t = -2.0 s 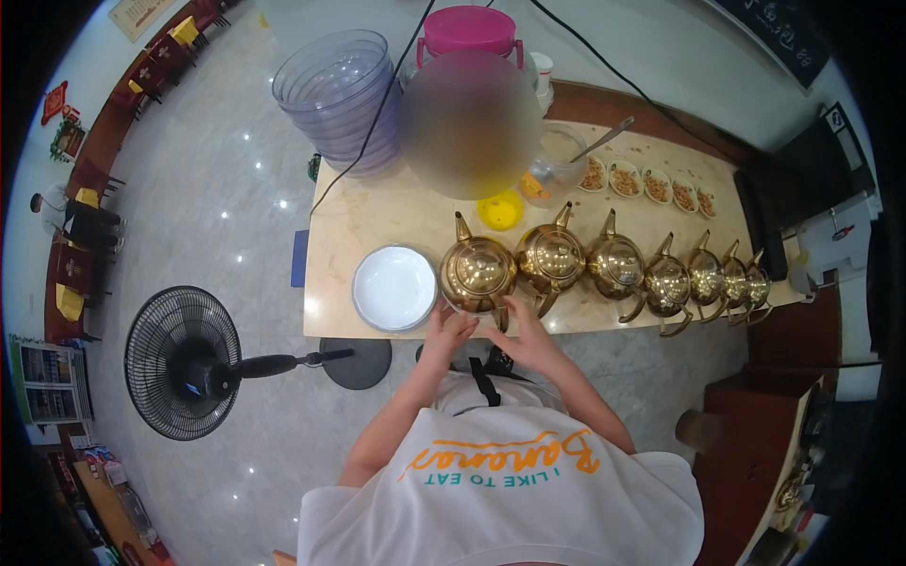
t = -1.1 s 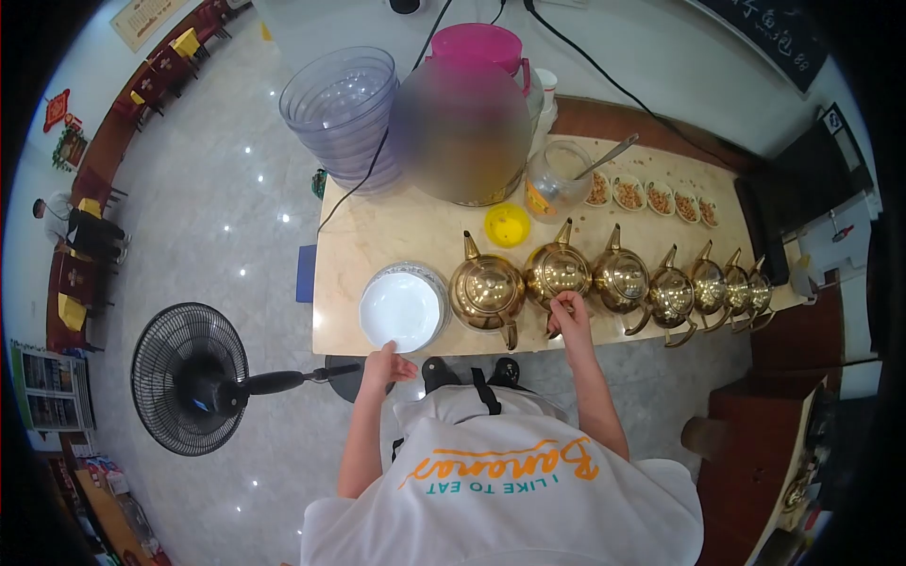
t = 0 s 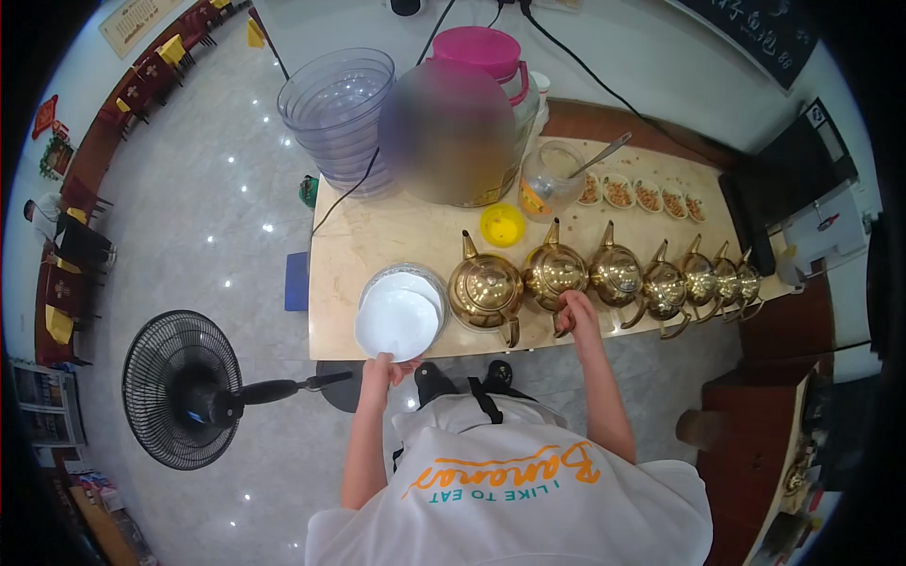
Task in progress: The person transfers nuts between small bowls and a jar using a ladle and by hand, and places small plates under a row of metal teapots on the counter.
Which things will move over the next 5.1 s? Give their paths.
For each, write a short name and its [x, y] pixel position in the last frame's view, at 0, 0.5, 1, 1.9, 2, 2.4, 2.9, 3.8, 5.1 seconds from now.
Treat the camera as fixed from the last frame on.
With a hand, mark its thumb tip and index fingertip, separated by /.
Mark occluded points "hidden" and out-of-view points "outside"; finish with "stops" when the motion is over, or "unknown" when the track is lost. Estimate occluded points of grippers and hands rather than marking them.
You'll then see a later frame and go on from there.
gold metal teapot: [555, 275] [558, 278] [626, 283] [579, 293] [577, 291] [570, 287] [568, 295] [562, 290] [559, 274]
small white plate: [396, 324] [459, 348] [577, 363] [573, 317] [572, 313] [570, 297] [570, 297] [560, 296] [554, 279]
left hand: [387, 350]/[399, 373] [436, 380]/[451, 388] [543, 383]/[543, 407] [549, 316]/[557, 342] [546, 317]/[557, 342] [543, 352]/[543, 352] [400, 354]/[412, 355] [384, 338]/[393, 347] [381, 332]/[387, 356]
right hand: [571, 295]/[563, 299] [590, 288]/[576, 289] [675, 326]/[650, 317] [607, 312]/[595, 316] [604, 310]/[593, 315] [593, 313]/[584, 315] [591, 315]/[584, 313] [590, 313]/[575, 312] [648, 306]/[651, 300]

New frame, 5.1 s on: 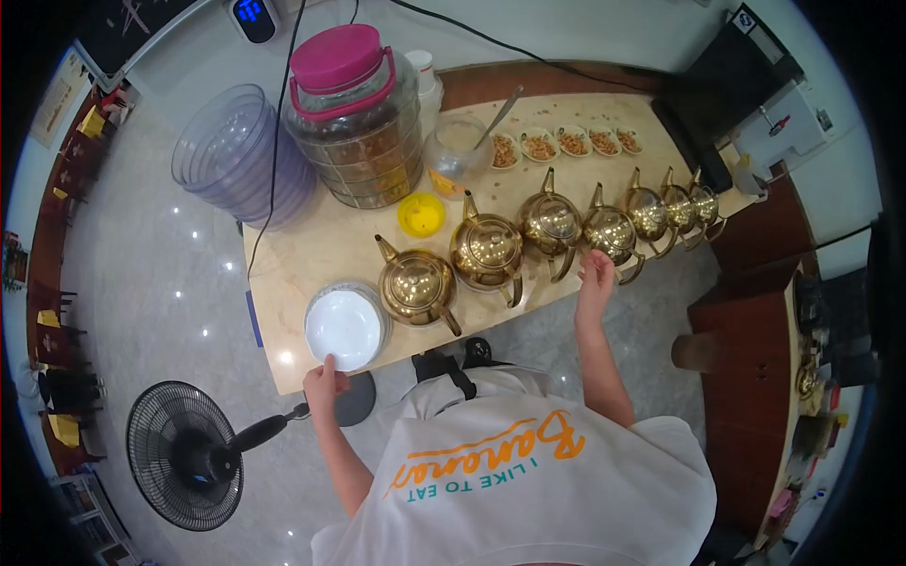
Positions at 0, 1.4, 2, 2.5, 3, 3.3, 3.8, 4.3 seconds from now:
gold metal teapot: [549, 222] [549, 222] [550, 222] [548, 225] [545, 224] [544, 224] [551, 231] [555, 252]
small white plate: [344, 328] [335, 333] [378, 322] [519, 347] [555, 347] [560, 322] [554, 289] [556, 284]
left hand: [329, 355]/[342, 376] [316, 362]/[318, 354] [352, 360]/[351, 341] [481, 364]/[471, 369] [534, 347]/[528, 350] [545, 330]/[544, 331] [546, 299]/[544, 298] [546, 297]/[541, 297]
right hand: [590, 260]/[592, 252] [553, 255]/[567, 238] [558, 262]/[570, 246] [556, 274]/[559, 264] [557, 275]/[557, 269] [556, 273]/[558, 269] [577, 262]/[577, 259] [587, 299]/[586, 293]

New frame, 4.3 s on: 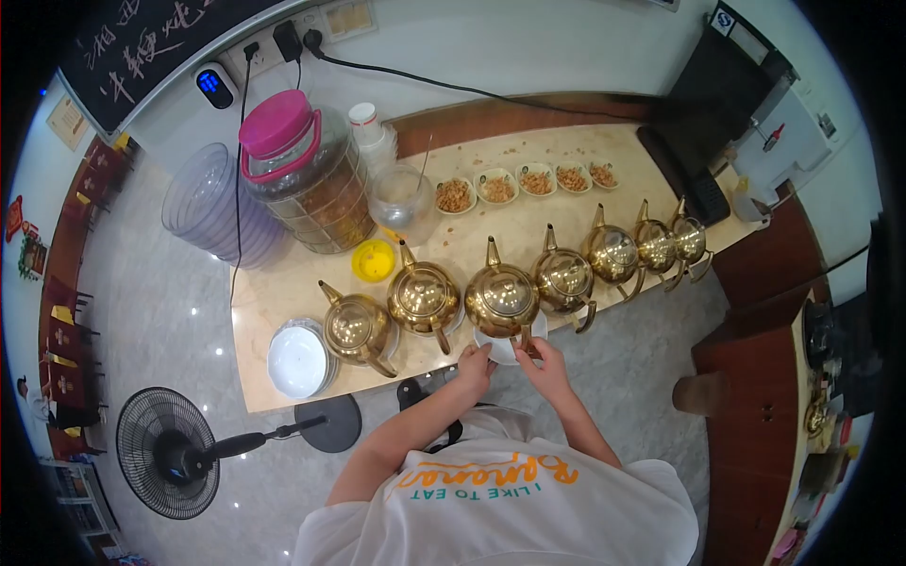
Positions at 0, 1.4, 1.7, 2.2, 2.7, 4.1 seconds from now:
small white plate: [510, 331] [500, 318] [501, 313] [500, 300] stops
left hand: [489, 345]/[485, 345] [427, 392]/[429, 391] [321, 414]/[319, 412] [281, 396]/[289, 398] [290, 385]/[298, 392] [271, 388]/[278, 386]
right hand: [519, 351]/[519, 344] [526, 335]/[508, 342] [527, 330]/[511, 336] [531, 324]/[519, 327] [507, 422]/[511, 424] [521, 383]/[524, 383]

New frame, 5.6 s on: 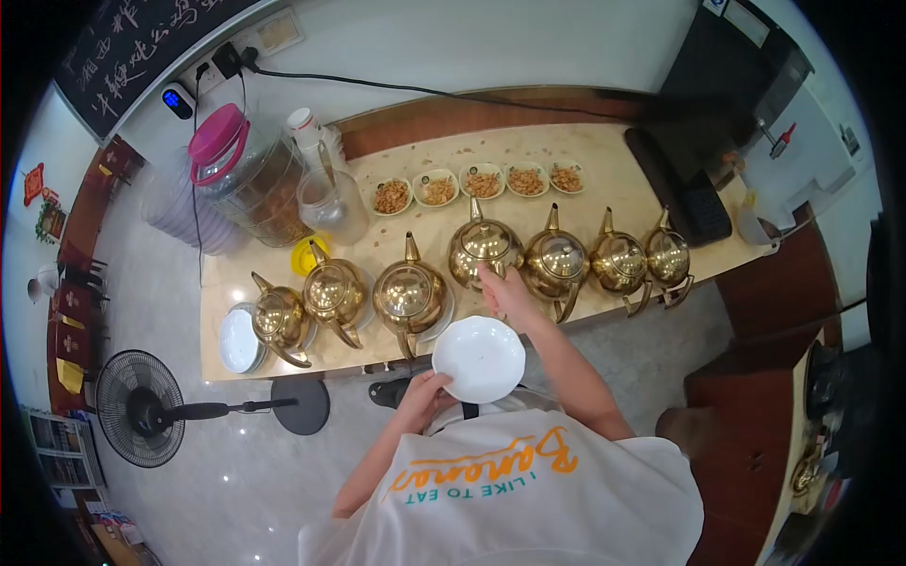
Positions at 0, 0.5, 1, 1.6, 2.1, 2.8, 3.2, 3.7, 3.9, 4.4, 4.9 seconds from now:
gold metal teapot: [486, 253] [488, 290] [496, 297] [498, 299] [489, 281] stops
gold metal teapot: [555, 263] [555, 263] [555, 263] [555, 263] [554, 250] [554, 245] [559, 241] [561, 239] [560, 241] [570, 227] [591, 187]
small white plate: [478, 359] [487, 310] [493, 306] [495, 307] [490, 287] stops
small white plate: [239, 340] [239, 340] [239, 340] [239, 340] [239, 340] [240, 337] [238, 332] [237, 337] [232, 337] [371, 298] [567, 279]
left hand: [451, 378]/[459, 373] [476, 329]/[481, 324] [473, 332]/[488, 328] [476, 325]/[482, 323] [453, 336]/[468, 329] [242, 357]/[253, 361] [244, 355]/[246, 365] [232, 360]/[236, 356] [231, 365]/[236, 366] [366, 344]/[354, 330] [547, 305]/[546, 291]
right hand: [481, 262]/[495, 291] [486, 306]/[496, 332] [488, 331]/[497, 351] [562, 291]/[571, 284] [568, 260]/[571, 270] [565, 260]/[575, 275] [562, 255]/[564, 270] [561, 254]/[561, 261] [555, 260]/[555, 269] [566, 233]/[574, 265] [608, 224]/[622, 246]

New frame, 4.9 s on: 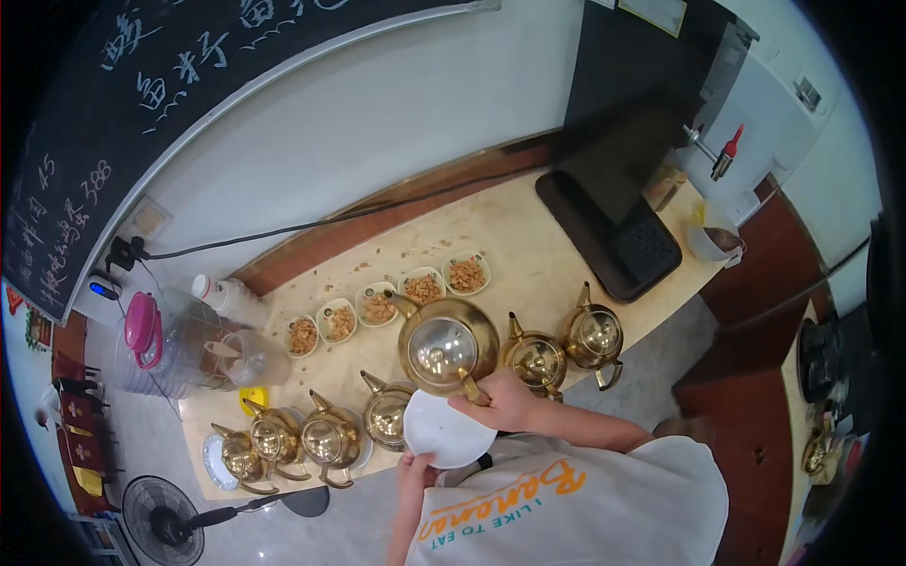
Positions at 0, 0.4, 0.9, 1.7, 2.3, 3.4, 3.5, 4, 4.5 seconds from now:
gold metal teapot: [447, 344] [450, 388] [474, 386] [451, 387] [460, 373] stops
gold metal teapot: [534, 361] [534, 361] [534, 361] [534, 361] [534, 361] [534, 360] [534, 357] [550, 346] [538, 357]
small white plate: [449, 426] [453, 418] [477, 405] [458, 388] [458, 374] stops
left hand: [431, 455]/[432, 439] [446, 432]/[449, 422] [467, 431]/[474, 423] [464, 413]/[465, 412] [468, 415]/[469, 410] [237, 500]/[247, 497] [232, 492]/[243, 491] [231, 482]/[243, 483] [232, 491]/[241, 488]
right hand: [452, 405]/[484, 408] [460, 432]/[482, 440] [489, 420]/[510, 436] [461, 399]/[475, 420] [495, 412]/[498, 403] [532, 375]/[562, 346] [535, 373]/[566, 350] [554, 358]/[569, 348] [539, 369]/[570, 353]

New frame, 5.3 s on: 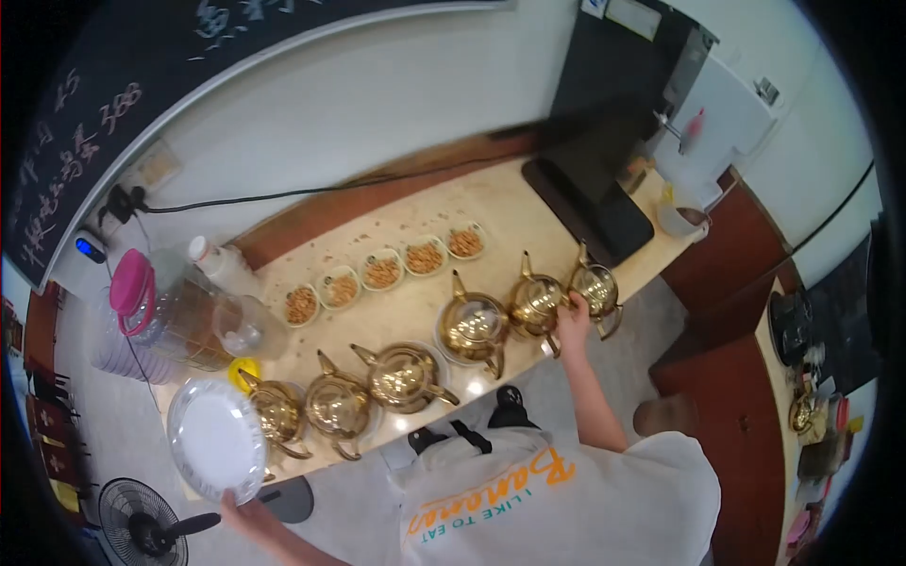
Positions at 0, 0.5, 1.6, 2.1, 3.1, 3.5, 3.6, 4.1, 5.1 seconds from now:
gold metal teapot: [538, 303] [582, 233] [562, 294] [546, 298] [537, 305] stops
gold metal teapot: [593, 287] [593, 287] [593, 287] [593, 287] [589, 266] [585, 246] [566, 235] [460, 260] [229, 448]
white plate with patterned rim: [217, 440] [573, 346] [540, 301] [544, 297] [536, 310] [536, 310] [536, 310] [536, 310] hidden
left hand: [226, 492]/[223, 479] [534, 383]/[536, 399] [535, 333]/[541, 337] [535, 333]/[541, 338] [519, 385]/[524, 383] [386, 480]/[392, 474] [363, 494]/[369, 488] [329, 532]/[332, 523] outside
right hand: [561, 304]/[572, 292] [615, 244]/[614, 228] [583, 301]/[580, 289] [609, 309]/[617, 286] [610, 287]/[609, 269] [598, 248]/[602, 239] [583, 241]/[587, 232] [509, 268]/[509, 250] [241, 451]/[238, 447]

